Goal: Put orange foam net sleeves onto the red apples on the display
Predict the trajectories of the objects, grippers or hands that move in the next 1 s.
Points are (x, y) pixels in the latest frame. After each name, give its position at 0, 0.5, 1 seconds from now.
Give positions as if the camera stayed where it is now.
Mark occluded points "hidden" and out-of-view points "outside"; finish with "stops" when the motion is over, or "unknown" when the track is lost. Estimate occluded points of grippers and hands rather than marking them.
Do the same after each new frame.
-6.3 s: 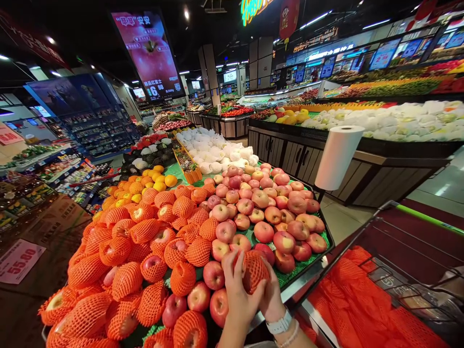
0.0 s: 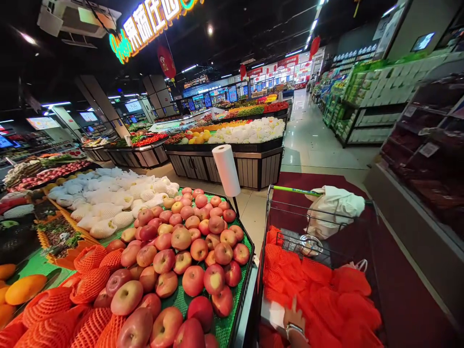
empty orange foam net sleeve: hidden (297, 291) outside

